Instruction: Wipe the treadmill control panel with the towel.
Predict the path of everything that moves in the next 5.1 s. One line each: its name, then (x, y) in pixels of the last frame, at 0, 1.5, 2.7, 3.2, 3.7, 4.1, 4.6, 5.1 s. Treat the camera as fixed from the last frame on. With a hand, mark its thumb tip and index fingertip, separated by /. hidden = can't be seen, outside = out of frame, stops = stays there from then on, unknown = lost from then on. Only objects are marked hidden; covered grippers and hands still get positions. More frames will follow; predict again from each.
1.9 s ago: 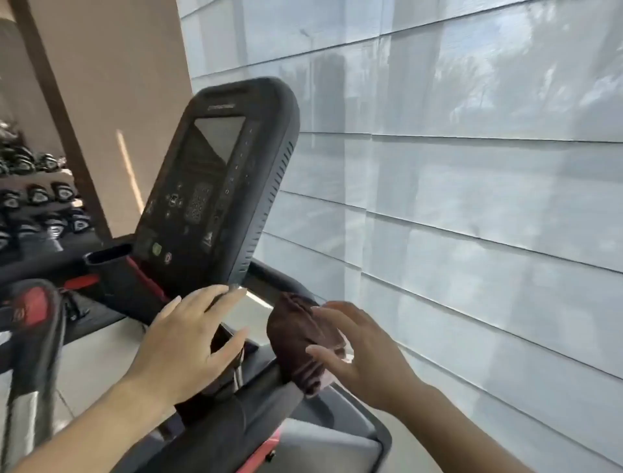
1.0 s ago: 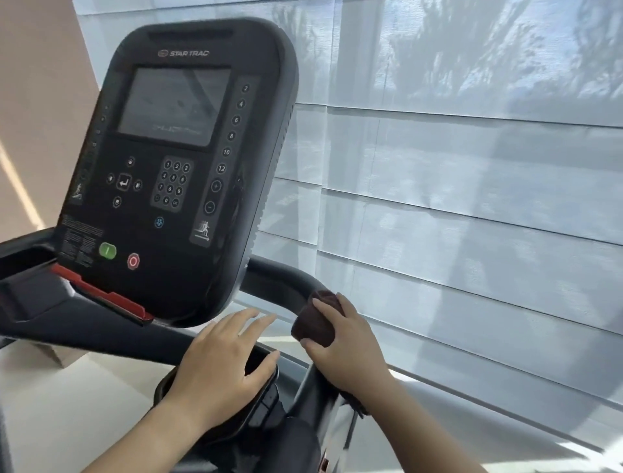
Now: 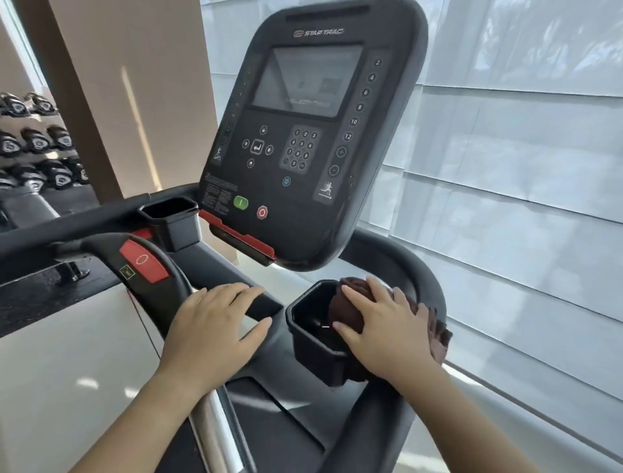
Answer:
dark brown towel: (352, 310) (345, 290) (291, 325) (288, 303) (338, 292) (388, 297) (354, 302) (354, 296)
left hand: (263, 322)/(257, 298) (261, 289)/(258, 271) (254, 287)/(251, 272) (255, 282)/(251, 269) (256, 283)/(254, 272) (260, 289)/(257, 278) stops
right hand: (333, 321)/(341, 285) (338, 298)/(342, 264) (280, 339)/(274, 297) (281, 307)/(279, 282) (337, 263)/(330, 243) (381, 275)/(378, 246) (337, 314)/(343, 284) (341, 311)/(341, 270)

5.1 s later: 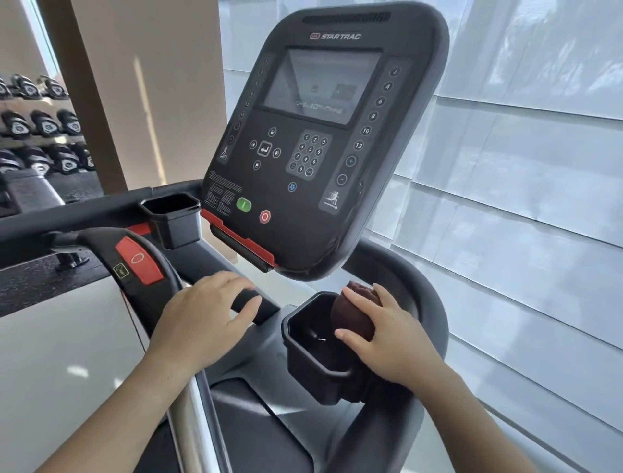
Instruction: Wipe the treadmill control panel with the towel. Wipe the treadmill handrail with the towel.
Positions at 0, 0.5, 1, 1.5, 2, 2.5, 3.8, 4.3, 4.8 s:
dark brown towel: (352, 312) (353, 308) (326, 350) (358, 369) outside outside outside outside outside
left hand: (255, 297)/(253, 287) (257, 297)/(253, 286) (255, 300)/(251, 286) (252, 313)/(262, 299) outside outside unknown
right hand: (338, 327)/(342, 283) (344, 314)/(351, 282) (315, 372)/(325, 316) (347, 386)/(353, 331) outside/(335, 427) outside outside outside outside

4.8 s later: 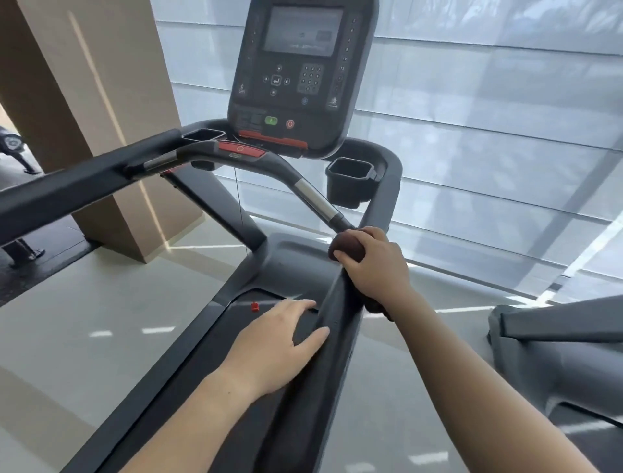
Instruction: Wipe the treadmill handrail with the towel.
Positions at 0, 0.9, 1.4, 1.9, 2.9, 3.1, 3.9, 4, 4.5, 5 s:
dark brown towel: (348, 248) (346, 260) (364, 221) (368, 228) (338, 355) (351, 336) (357, 271) (355, 275) (364, 225) (336, 181)
left hand: (326, 327)/(319, 295) (286, 233)/(303, 223) (327, 193)/(337, 190) (331, 210)/(343, 211) (363, 270)/(367, 287) (365, 269)/(367, 289) (366, 233)/(374, 244) (352, 216)/(364, 225) (303, 182)/(309, 185) (270, 157)/(278, 159)
right hand: (337, 251)/(345, 231) (326, 263)/(351, 246) (349, 222)/(372, 211) (345, 229)/(373, 222) (332, 330)/(360, 367) (350, 312)/(368, 345) (341, 263)/(374, 269) (333, 270)/(369, 269) (348, 224)/(376, 218) (329, 179)/(350, 174)

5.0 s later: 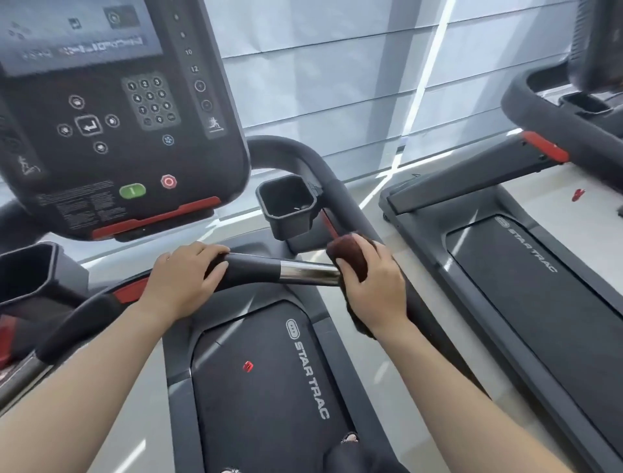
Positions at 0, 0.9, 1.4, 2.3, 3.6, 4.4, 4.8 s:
dark brown towel: (349, 257) (288, 255) (280, 252) (224, 253) (161, 256) (53, 326) (38, 336)
left hand: (222, 263)/(225, 253) (216, 262)/(210, 260) (217, 260)/(211, 258) (135, 262)/(135, 288) (87, 288)/(88, 318) (0, 374)/(2, 372) outside
right hand: (341, 261)/(354, 237) (281, 256)/(291, 239) (272, 257)/(277, 237) (220, 261)/(224, 236) (146, 268)/(158, 242) (39, 357)/(30, 327) (25, 362)/(21, 329)

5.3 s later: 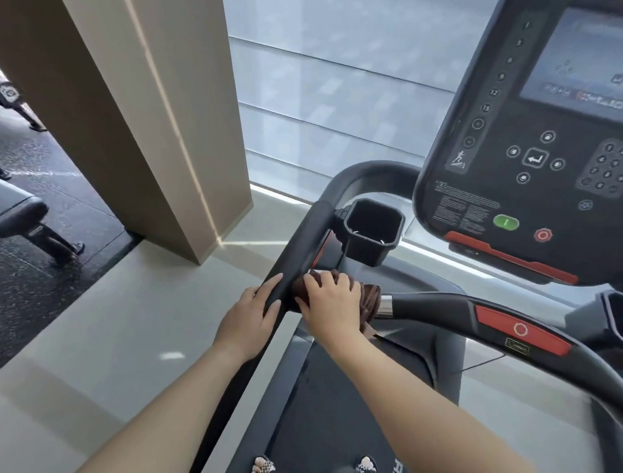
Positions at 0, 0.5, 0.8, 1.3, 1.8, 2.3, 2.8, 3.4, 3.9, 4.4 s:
dark brown towel: (331, 293) (387, 289) (355, 294) (434, 288) (388, 221) (359, 228) (382, 190) (351, 187) (352, 188) (375, 202)
left hand: (277, 300)/(281, 272) (276, 299)/(280, 271) (279, 302)/(281, 271) (298, 276)/(300, 244) (318, 239)/(315, 211) (322, 229)/(320, 204) (325, 217)/(320, 195) (331, 206)/(326, 189) stops
right hand: (299, 297)/(310, 280) (371, 294)/(384, 271) (336, 306)/(345, 281) (419, 290)/(436, 269) (386, 216)/(394, 201) (353, 237)/(360, 219) (379, 166)/(380, 152) (343, 186)/(348, 178) (347, 191)/(351, 177) (372, 217)/(375, 198)

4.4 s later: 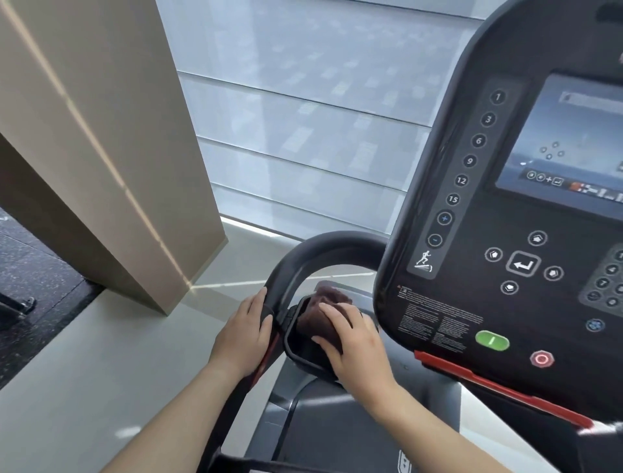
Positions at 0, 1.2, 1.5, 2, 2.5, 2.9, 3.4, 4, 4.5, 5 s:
dark brown towel: (321, 314) (278, 334) (269, 297) (249, 300) (245, 310) (218, 359) (176, 410) (168, 416) (153, 451) outside
left hand: (267, 313)/(264, 286) (234, 354)/(228, 330) (234, 355)/(228, 330) (228, 366)/(220, 341) (229, 372)/(218, 345) outside/(164, 428) outside outside outside outside
right hand: (317, 338)/(321, 307) (270, 359)/(269, 324) (261, 297)/(260, 267) (234, 313)/(240, 284) (234, 324)/(239, 294) (200, 375)/(211, 336) (153, 431)/(178, 383) (154, 440)/(162, 390) outside/(138, 430) outside

